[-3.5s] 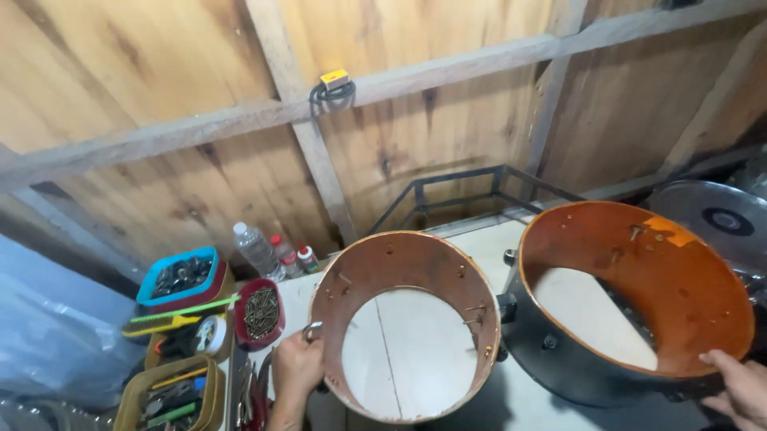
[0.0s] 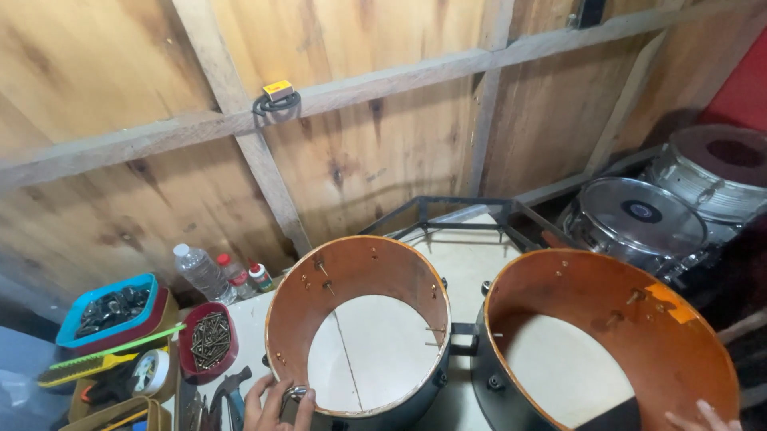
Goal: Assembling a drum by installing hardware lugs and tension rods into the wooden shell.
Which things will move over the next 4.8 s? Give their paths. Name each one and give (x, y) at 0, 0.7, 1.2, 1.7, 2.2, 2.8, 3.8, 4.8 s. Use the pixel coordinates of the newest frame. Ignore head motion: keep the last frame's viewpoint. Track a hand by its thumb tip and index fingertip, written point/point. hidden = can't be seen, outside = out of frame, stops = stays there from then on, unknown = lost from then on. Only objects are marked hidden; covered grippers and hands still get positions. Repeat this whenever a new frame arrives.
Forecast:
L-shaped metal socket wrench: (296, 391) (351, 410) (429, 316) (431, 322) (436, 318) (438, 341) (443, 345) (446, 348)
drum shell with brown interior: (358, 329) (370, 330) stops
drum shell with orange interior: (605, 350) (580, 290) (579, 280) (568, 283) stops
left hand: (309, 391)/(294, 384) (372, 404)/(347, 410) (413, 321)/(425, 299) (404, 340)/(437, 332) (416, 335)/(420, 342) (430, 319)/(424, 322) (446, 301)/(444, 314) (449, 294)/(446, 312)
right hand: outside/(684, 423) (648, 350)/(649, 323) (544, 340)/(544, 318) (501, 327)/(521, 319) (500, 326)/(524, 319) (501, 325)/(526, 324) stops

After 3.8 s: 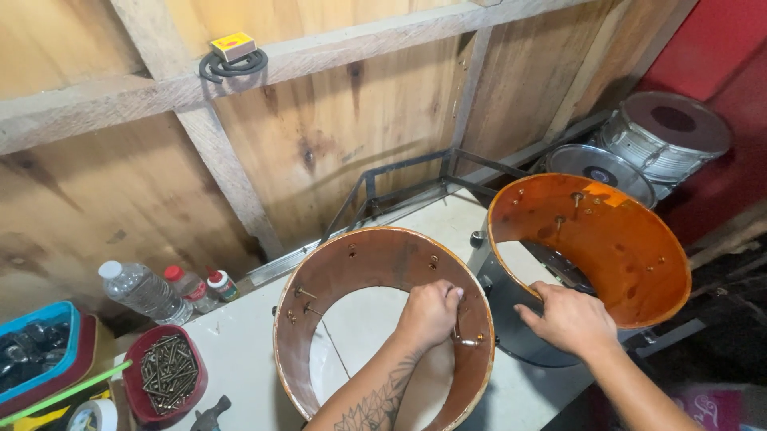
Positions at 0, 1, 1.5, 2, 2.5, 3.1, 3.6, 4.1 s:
L-shaped metal socket wrench: (458, 336) (460, 338) (465, 343) (474, 346) (469, 348) (460, 343) (462, 336) (467, 340)
left hand: (456, 290)/(453, 303) (457, 281)/(453, 300) (463, 283)/(458, 299) (469, 304)/(458, 313) (450, 368)/(449, 368) (452, 326)/(450, 336) (461, 297)/(455, 307) (469, 302)/(459, 313)

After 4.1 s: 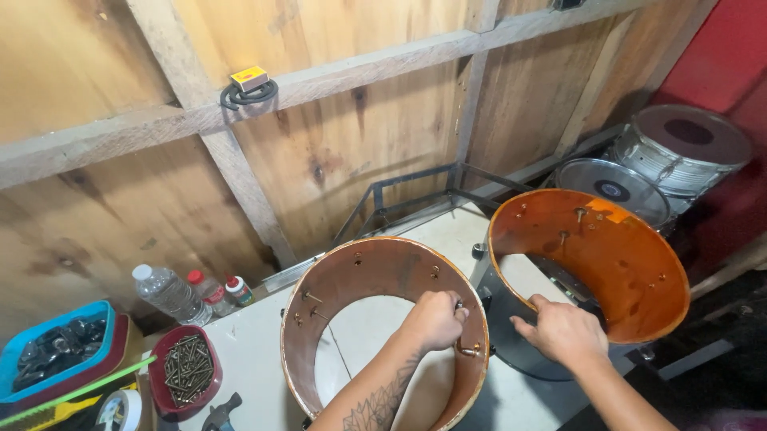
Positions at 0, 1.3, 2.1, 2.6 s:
left hand: (462, 310)/(453, 321) (450, 328)/(445, 339) (459, 313)/(458, 322) (447, 370)/(448, 364)

